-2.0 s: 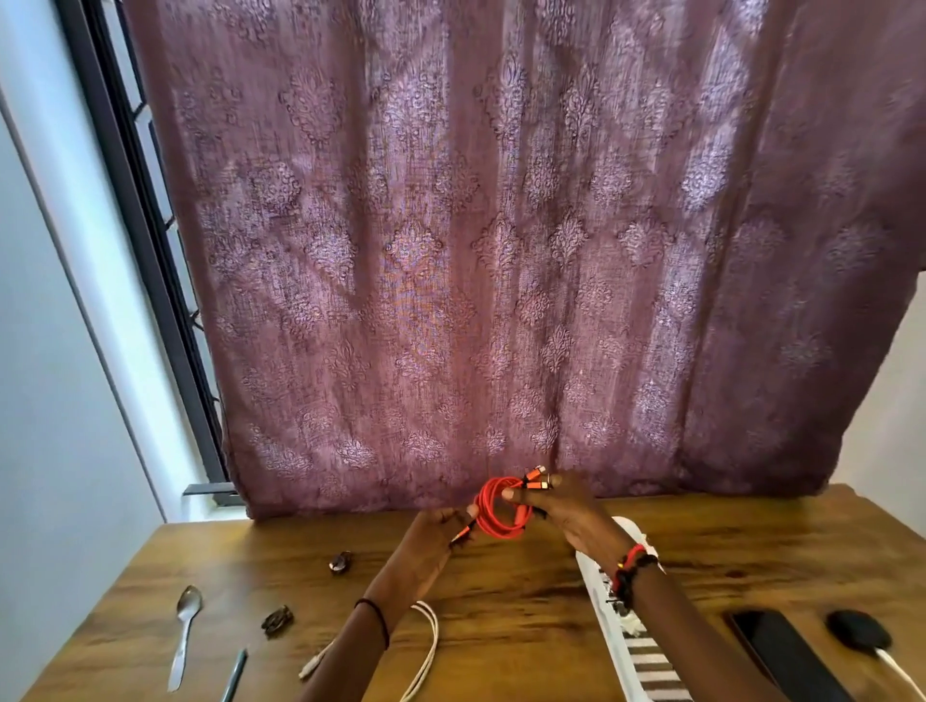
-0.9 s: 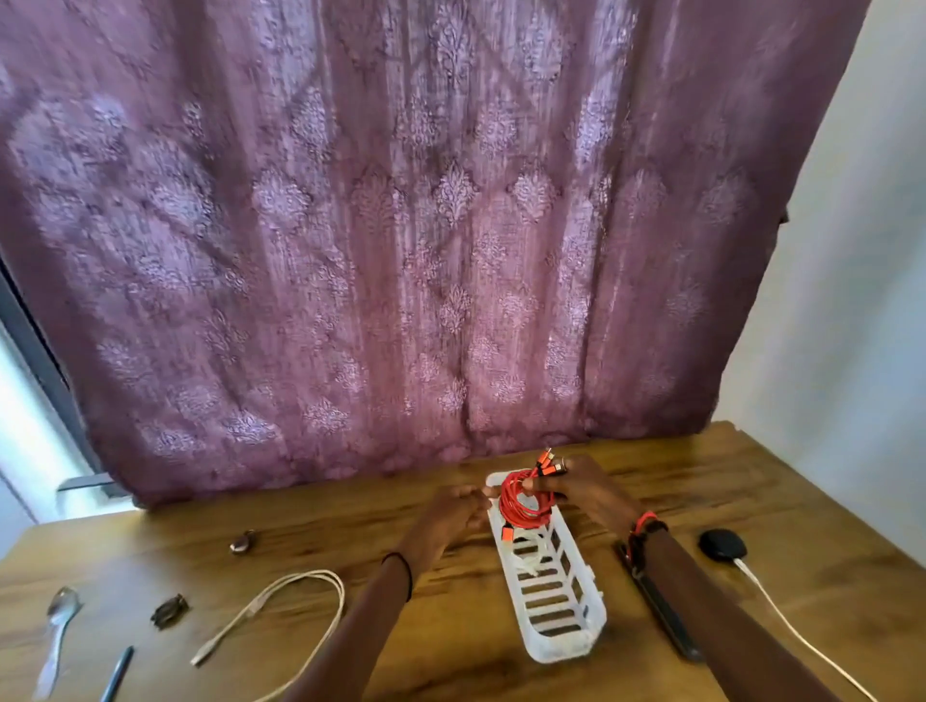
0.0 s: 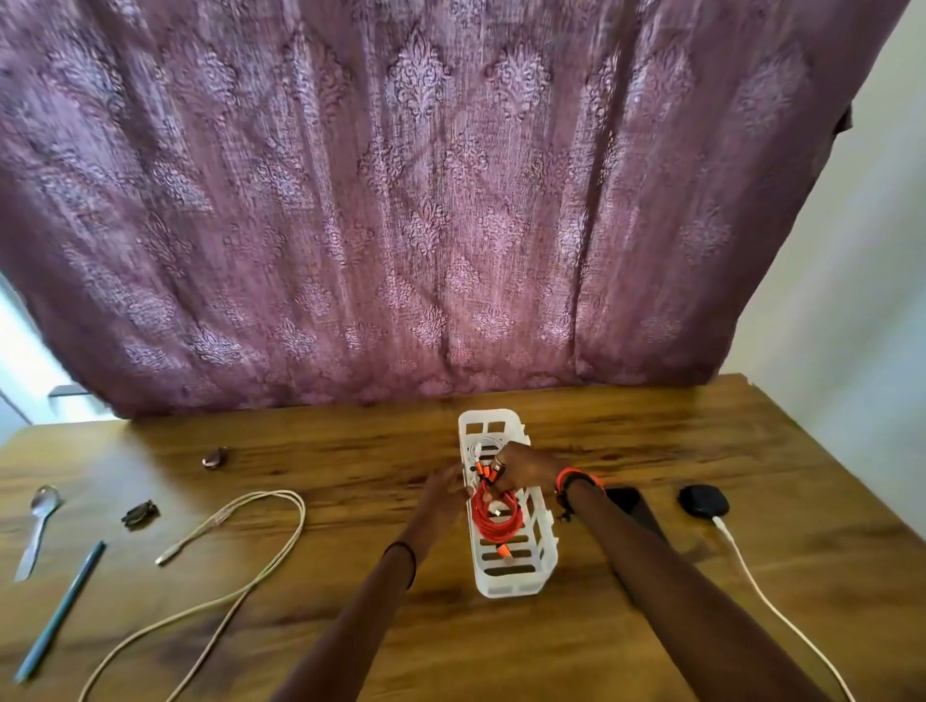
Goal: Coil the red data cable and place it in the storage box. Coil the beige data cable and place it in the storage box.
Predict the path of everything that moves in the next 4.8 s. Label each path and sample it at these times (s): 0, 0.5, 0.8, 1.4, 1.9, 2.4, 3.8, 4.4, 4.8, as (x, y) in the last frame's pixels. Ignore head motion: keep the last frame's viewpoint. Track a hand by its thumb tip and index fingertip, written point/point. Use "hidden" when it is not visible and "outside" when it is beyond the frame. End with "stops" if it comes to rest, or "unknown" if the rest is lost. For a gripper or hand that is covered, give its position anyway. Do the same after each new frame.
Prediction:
red data cable: (496, 512) (496, 508) (495, 512) (504, 511) (502, 514) (495, 511) (477, 495) stops
beige data cable: (243, 579) (243, 579) (243, 579) (243, 579) (243, 579) (243, 579) (243, 579) (207, 560) (157, 518)
left hand: (468, 495)/(475, 481) (457, 489)/(465, 480) (468, 493)/(474, 482) (468, 496)/(470, 478) (467, 497)/(471, 482) (462, 503)/(468, 484) (231, 530)/(249, 522) (255, 503)/(268, 481) (234, 413)/(248, 434)
right hand: (489, 496)/(498, 490) (495, 486)/(487, 470) (486, 494)/(477, 472) (510, 481)/(505, 465) (512, 479)/(506, 464) (515, 490)/(512, 467) (322, 495)/(318, 506) (294, 487)/(285, 487) (315, 410)/(298, 408)

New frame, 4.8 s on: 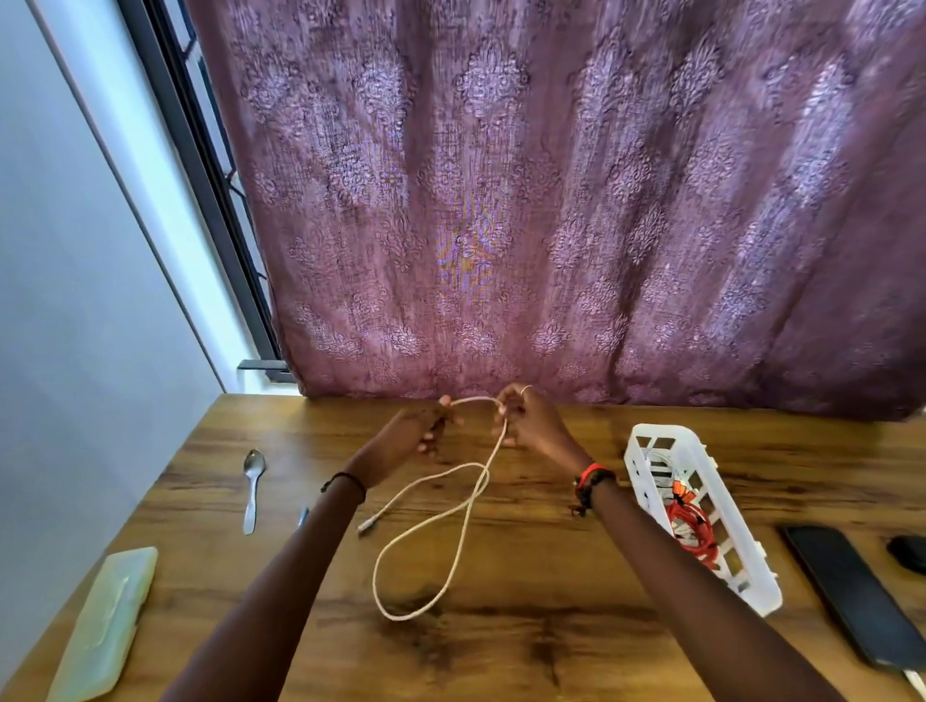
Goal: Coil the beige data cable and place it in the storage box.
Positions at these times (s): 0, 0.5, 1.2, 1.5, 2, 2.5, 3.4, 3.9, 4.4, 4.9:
beige data cable: (460, 504) (489, 450) (551, 441) (576, 445) (583, 423) (572, 394) (532, 342) (511, 312) (512, 290) (532, 322)
left hand: (446, 405)/(461, 427) (504, 349)/(537, 354) (532, 272)/(554, 254) (530, 293)/(540, 273) (509, 340)/(522, 338) (525, 357)/(530, 374) (525, 291)/(555, 290) (486, 268)/(500, 254) (517, 291)/(528, 284) (515, 319)/(527, 328)
right hand: (509, 409)/(498, 406) (526, 350)/(525, 338) (531, 367)/(546, 356) (536, 385)/(538, 377) (550, 351)/(532, 335) (547, 348)/(536, 341) (556, 300)/(548, 291) (522, 344)/(514, 335) (520, 340)/(511, 327) (538, 324)/(524, 314)

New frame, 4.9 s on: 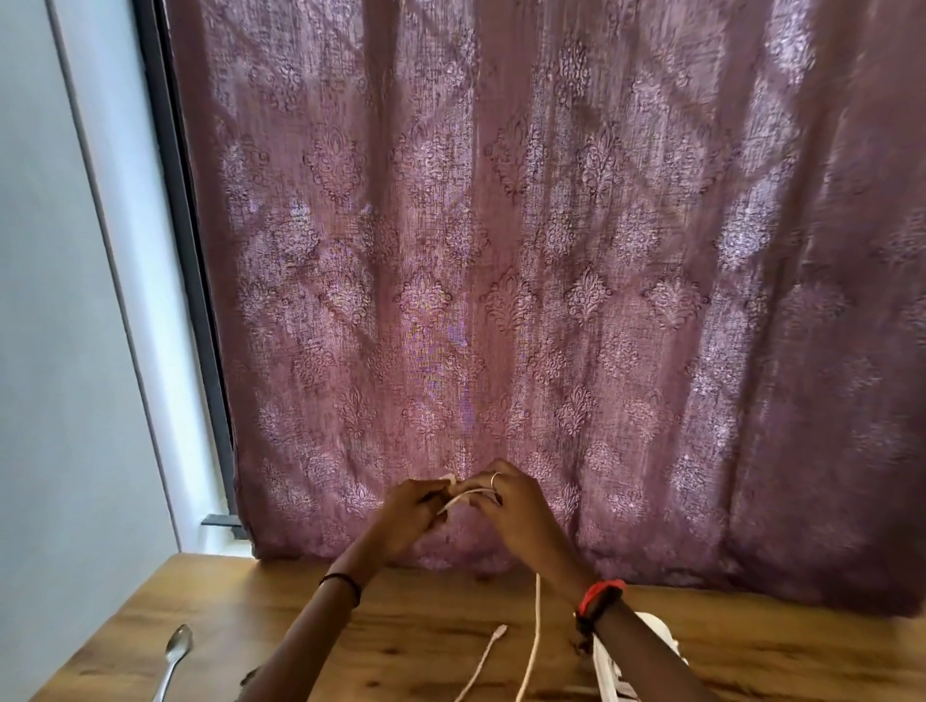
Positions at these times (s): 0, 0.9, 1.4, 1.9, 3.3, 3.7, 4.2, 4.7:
beige data cable: (457, 495) (463, 493) (460, 462) (455, 445) (467, 460) (462, 453) (444, 459) (444, 447)
left hand: (449, 489)/(461, 499) (457, 477)/(467, 477) (447, 448)/(465, 435) (461, 435)/(464, 411) (463, 441)/(490, 448) (444, 431)/(475, 423) (430, 421)/(449, 413) (453, 442)/(467, 450)
right hand: (464, 497)/(452, 486) (484, 471)/(473, 456) (485, 495)/(480, 481) (456, 504)/(453, 496) (490, 428)/(484, 423) (486, 434)/(477, 415) (472, 489)/(454, 490) (464, 505)/(463, 506)

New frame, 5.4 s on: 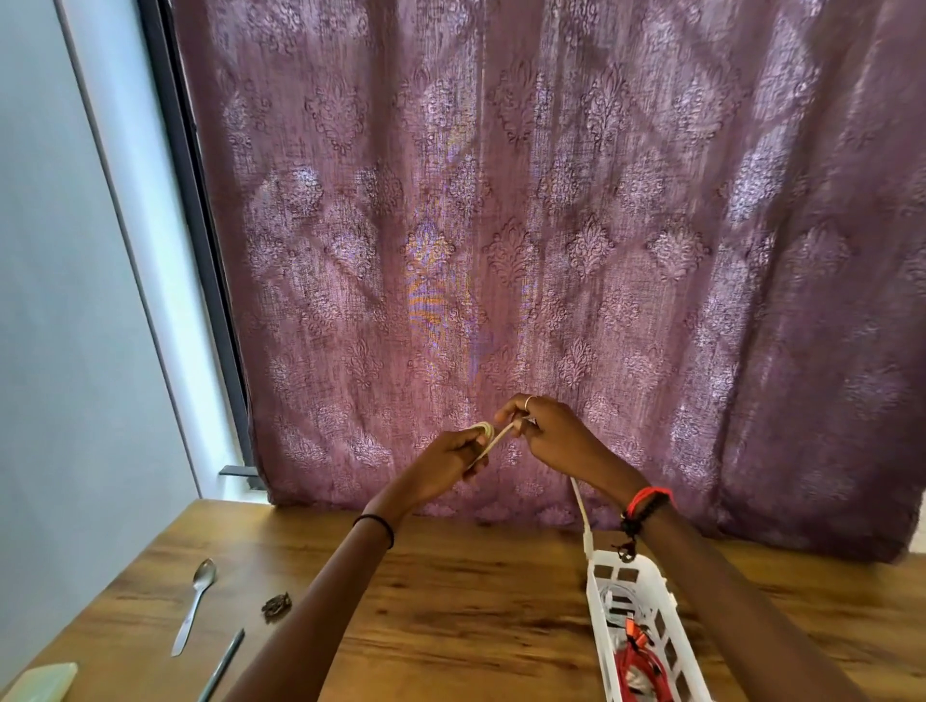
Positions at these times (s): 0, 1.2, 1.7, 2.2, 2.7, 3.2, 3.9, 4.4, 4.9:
beige data cable: (485, 439) (485, 457) (487, 454) (488, 462) (490, 455) (488, 455) (477, 455) (491, 460) (492, 464)
left hand: (483, 437)/(491, 454) (469, 440)/(490, 440) (472, 440)/(493, 434) (485, 444)/(501, 449) (481, 439)/(495, 451) (478, 440)/(496, 424) (465, 438)/(481, 432) (479, 450)/(496, 441) (486, 457)/(503, 457)
right hand: (533, 426)/(501, 425) (503, 430)/(496, 427) (492, 448)/(484, 432) (503, 463)/(497, 438) (499, 460)/(500, 437) (518, 445)/(507, 440) (520, 455)/(516, 456) (499, 451)/(508, 460) (508, 455)/(504, 460)

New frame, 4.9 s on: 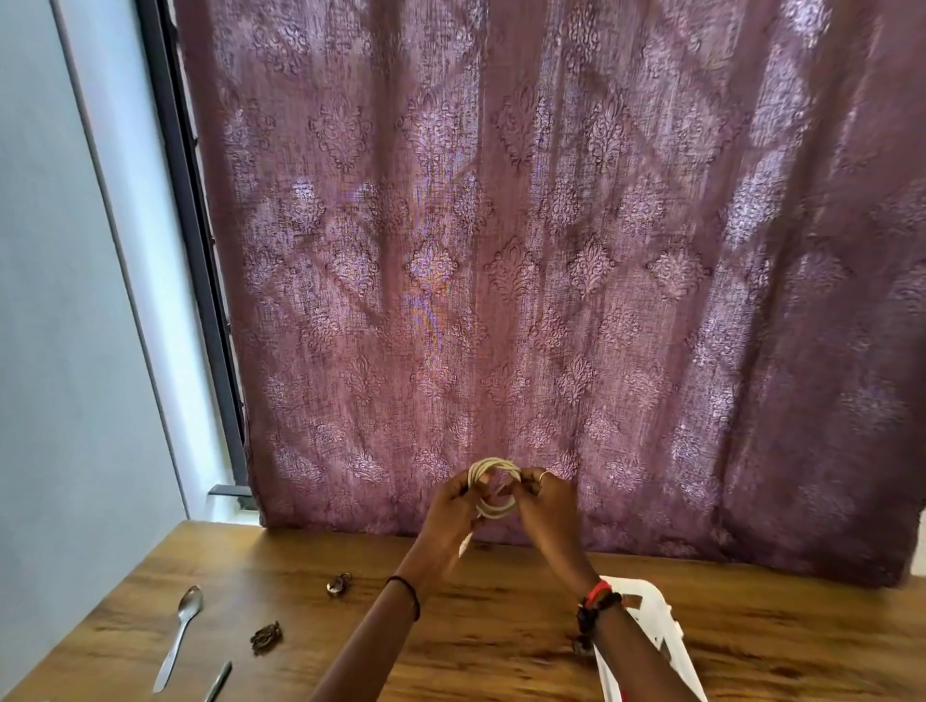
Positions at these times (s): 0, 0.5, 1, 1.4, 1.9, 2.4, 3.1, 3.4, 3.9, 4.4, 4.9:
beige data cable: (493, 488) (498, 488) (503, 483) (492, 475) (494, 477) (495, 478) (491, 477) (494, 479) (506, 492) (502, 498) (515, 501)
left hand: (487, 481)/(504, 481) (482, 479)/(492, 471) (488, 476)/(499, 467) (480, 466)/(488, 461) (483, 466)/(482, 460) (480, 473)/(488, 464) (474, 482)/(482, 468) (484, 483)/(493, 480) (501, 499)/(509, 491) (493, 506)/(501, 497) (504, 511)/(521, 514)
right hand: (509, 478)/(505, 483) (513, 493)/(510, 482) (515, 486)/(516, 476) (509, 489)/(518, 478) (521, 487)/(516, 480) (529, 486)/(520, 482) (529, 481)/(521, 487) (533, 481)/(530, 485) (523, 485)/(521, 499) (518, 489)/(517, 488) (521, 503)/(518, 479)

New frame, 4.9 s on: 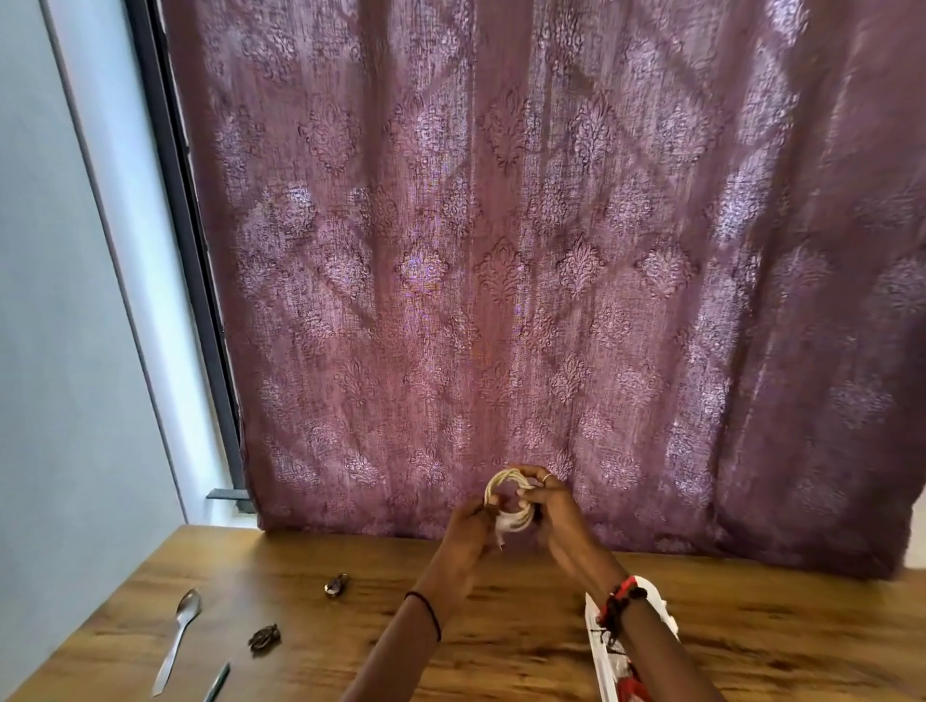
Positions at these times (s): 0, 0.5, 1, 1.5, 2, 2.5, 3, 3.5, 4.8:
beige data cable: (509, 499) (504, 499) (508, 531) (497, 538) (498, 527) (507, 542) (562, 594) (650, 690) outside
left hand: (498, 510)/(515, 512) (499, 519)/(513, 517) (511, 510)/(525, 523) (489, 492)/(519, 511) (491, 502)/(512, 505) (503, 524)/(511, 512) (554, 582)/(554, 575) (610, 655)/(630, 654) (623, 683)/(623, 664)
right hand: (515, 501)/(512, 477) (511, 518)/(521, 484) (526, 514)/(509, 495) (508, 521)/(491, 497) (505, 521)/(504, 484) (514, 522)/(507, 481) (571, 573)/(567, 567) (669, 658)/(652, 645) outside

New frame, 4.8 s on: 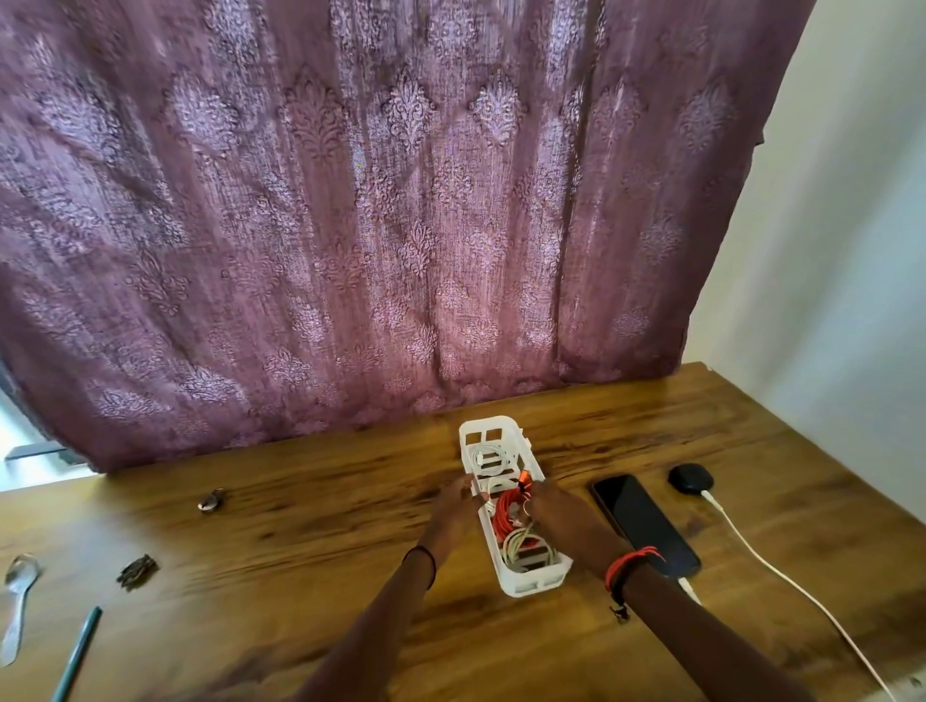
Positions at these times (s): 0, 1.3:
left hand: (491, 494)/(491, 482) (487, 476)/(492, 468)
right hand: (522, 516)/(517, 502) (551, 471)/(538, 474)

